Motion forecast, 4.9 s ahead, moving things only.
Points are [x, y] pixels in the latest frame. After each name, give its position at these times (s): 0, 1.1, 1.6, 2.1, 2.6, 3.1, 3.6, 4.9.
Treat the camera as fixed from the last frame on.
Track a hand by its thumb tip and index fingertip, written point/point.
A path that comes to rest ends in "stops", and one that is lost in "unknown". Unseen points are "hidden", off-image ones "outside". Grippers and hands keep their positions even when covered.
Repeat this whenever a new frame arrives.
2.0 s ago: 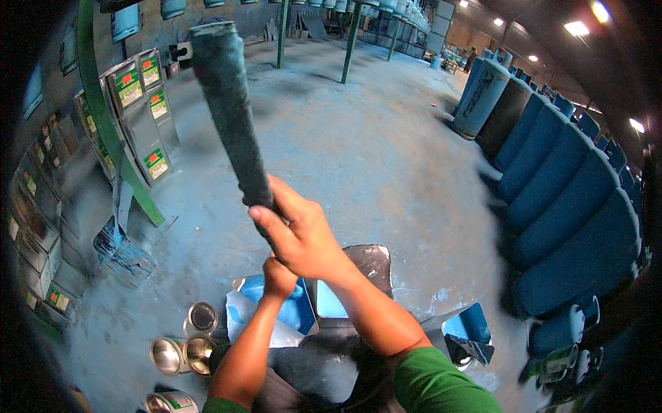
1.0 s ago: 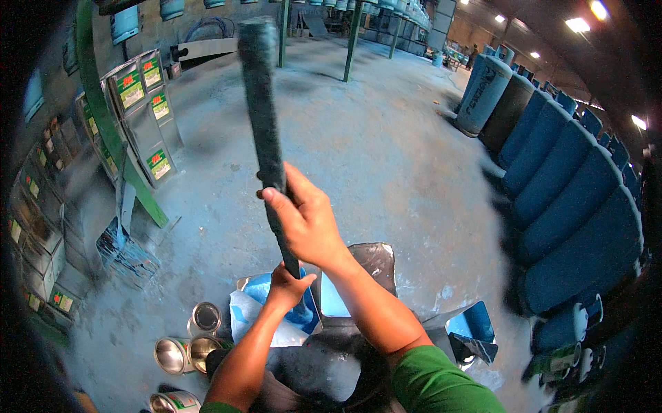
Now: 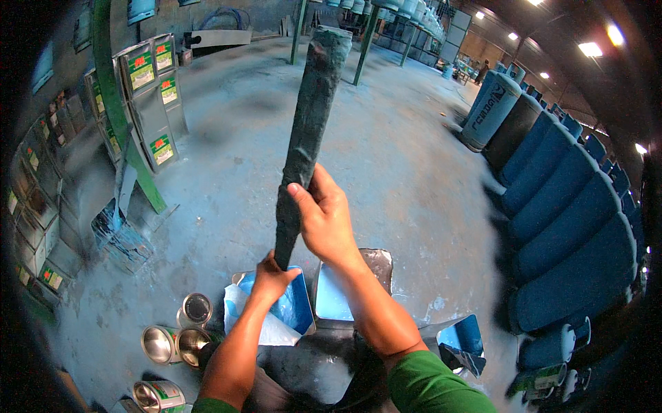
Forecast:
long paint-crusted stirring stick: [294, 196] [251, 210] [289, 196] [251, 196] [306, 190] [285, 188] [255, 207] [283, 198]
left hand: [299, 270]/[284, 256] [290, 253]/[283, 245] [297, 274]/[282, 259] [297, 257]/[286, 245] [306, 266]/[281, 240] [314, 277]/[297, 257] [293, 253]/[285, 237] [294, 275]/[280, 258]
right hand: [289, 188]/[291, 167] [253, 222]/[254, 191] [289, 182]/[287, 169] [252, 204]/[255, 171] [309, 174]/[305, 168] [281, 181]/[286, 169] [258, 218]/[261, 191] [281, 194]/[286, 181]

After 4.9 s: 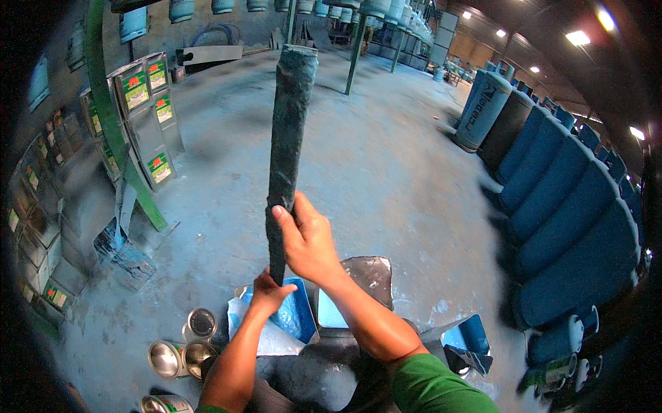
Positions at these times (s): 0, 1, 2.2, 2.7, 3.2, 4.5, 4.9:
long paint-crusted stirring stick: [279, 212] [250, 225] [272, 204] [247, 220] [282, 203] [259, 204] [246, 214]
left hand: [295, 286]/[280, 270] [285, 270]/[277, 256] [312, 290]/[298, 273] [291, 265]/[280, 248] [295, 275]/[278, 260] [308, 286]/[293, 264] [283, 263]/[264, 251]
right hand: [276, 209]/[279, 196] [252, 238]/[250, 211] [273, 207]/[276, 194] [248, 230]/[248, 200] [280, 205]/[282, 191] [264, 209]/[266, 188] [252, 226]/[252, 198]

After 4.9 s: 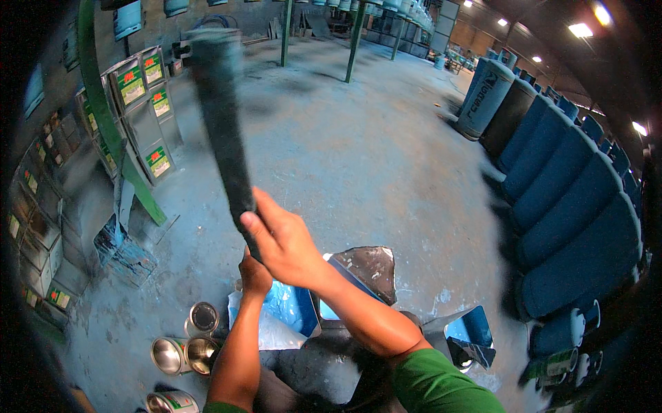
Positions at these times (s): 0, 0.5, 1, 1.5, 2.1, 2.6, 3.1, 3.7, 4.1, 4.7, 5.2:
long paint-crusted stirring stick: [243, 206] [272, 193] [229, 211] [251, 198] [286, 197] [307, 215] [315, 202] [285, 192] [254, 212] [299, 204] [342, 197]
left hand: [282, 255]/[264, 243] [302, 283]/[286, 263] [289, 257]/[277, 246] [287, 261]/[271, 247] [317, 284]/[292, 265] [304, 257]/[286, 253] [305, 272]/[292, 265] [310, 282]/[297, 273] [292, 256]/[282, 245] [298, 266]/[284, 260] [328, 281]/[312, 270]
right hand: [246, 219]/[246, 190] [268, 195]/[272, 180] [232, 228]/[230, 191] [257, 205]/[259, 179] [277, 192]/[279, 183] [285, 211]/[280, 186] [300, 179]/[297, 181] [277, 186]/[278, 177] [253, 220]/[252, 195] [300, 187]/[300, 193] [333, 173]/[333, 174]

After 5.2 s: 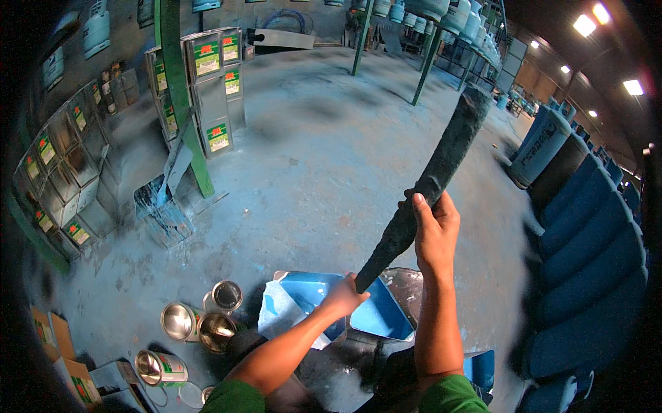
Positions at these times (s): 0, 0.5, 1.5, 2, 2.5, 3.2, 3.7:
long paint-crusted stirring stick: [408, 217] [395, 226] [369, 212] [374, 214] [352, 201] [405, 236] [377, 206]
left hand: [367, 292]/[354, 279] [370, 276]/[357, 266] [355, 288]/[345, 271] [357, 279]/[346, 265] [335, 277]/[323, 270] [368, 286]/[357, 272] [340, 279]/[330, 270]
right hand: [415, 194]/[414, 195] [402, 215]/[402, 200] [377, 197]/[375, 190] [384, 206]/[388, 182] [482, 124]/[493, 110] [425, 207]/[423, 178] [475, 151]/[493, 128]

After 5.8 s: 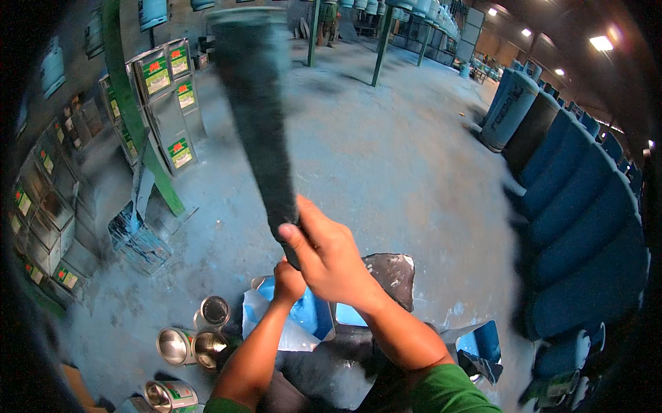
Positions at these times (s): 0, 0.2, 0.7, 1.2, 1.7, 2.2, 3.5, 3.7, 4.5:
long paint-crusted stirring stick: [283, 219] [272, 217] [281, 216] [247, 217] [254, 227] [267, 214] [257, 226] [259, 221] [232, 236]
left hand: [314, 265]/[304, 256] [325, 274]/[319, 265] [302, 269]/[290, 259] [321, 286]/[308, 275] [300, 268]/[289, 262] [317, 286]/[308, 277] [312, 272]/[305, 259] [321, 280]/[312, 269] [312, 284]/[303, 274]
right hand: [293, 225]/[292, 190] [277, 233]/[275, 192] [284, 220]/[285, 195] [253, 230]/[253, 194] [259, 244]/[256, 205] [268, 229]/[271, 195] [259, 244]/[256, 207] [260, 235]/[262, 200] [239, 253]/[235, 213]

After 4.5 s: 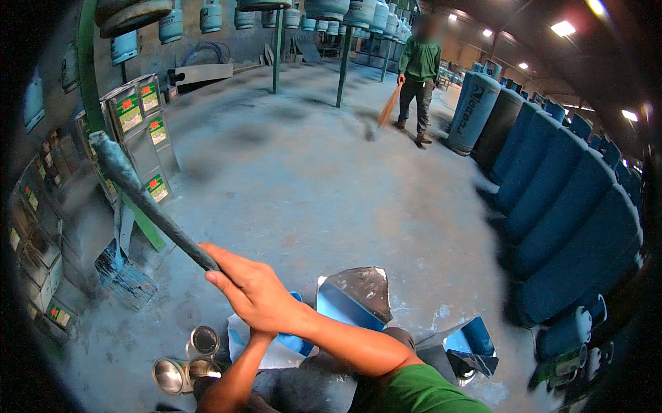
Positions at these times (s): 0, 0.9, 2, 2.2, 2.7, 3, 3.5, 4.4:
long paint-crusted stirring stick: [208, 263] [197, 274] [214, 249] [237, 227] [214, 258] [235, 234] [211, 259] [218, 248]
left hand: [289, 304]/[280, 295] [283, 302]/[272, 295] [278, 289]/[269, 279] [299, 301]/[288, 295] [276, 287]/[267, 282] [300, 304]/[288, 298] [279, 293]/[267, 288] [288, 294]/[280, 288]
right hand: [210, 275]/[204, 241] [207, 289]/[192, 252] [215, 259]/[214, 240] [233, 232]/[235, 224] [219, 265]/[214, 241] [232, 244]/[233, 233] [217, 270]/[212, 242] [219, 260]/[215, 227]

